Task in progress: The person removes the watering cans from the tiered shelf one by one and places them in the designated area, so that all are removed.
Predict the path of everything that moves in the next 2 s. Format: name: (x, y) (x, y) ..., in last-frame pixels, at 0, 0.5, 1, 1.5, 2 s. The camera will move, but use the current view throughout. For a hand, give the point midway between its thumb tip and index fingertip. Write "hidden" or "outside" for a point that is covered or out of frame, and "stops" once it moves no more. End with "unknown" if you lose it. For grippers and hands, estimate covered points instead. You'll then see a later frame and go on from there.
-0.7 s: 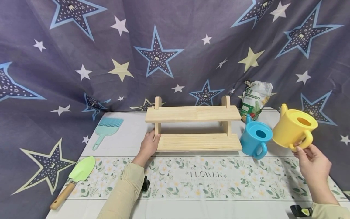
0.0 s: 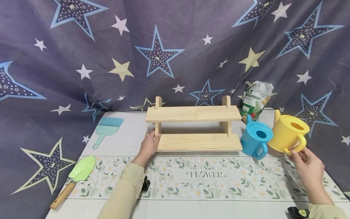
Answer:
yellow watering can: (288, 134) (285, 138) stops
right hand: (289, 148) (286, 151) (285, 154) (282, 155) (291, 160)

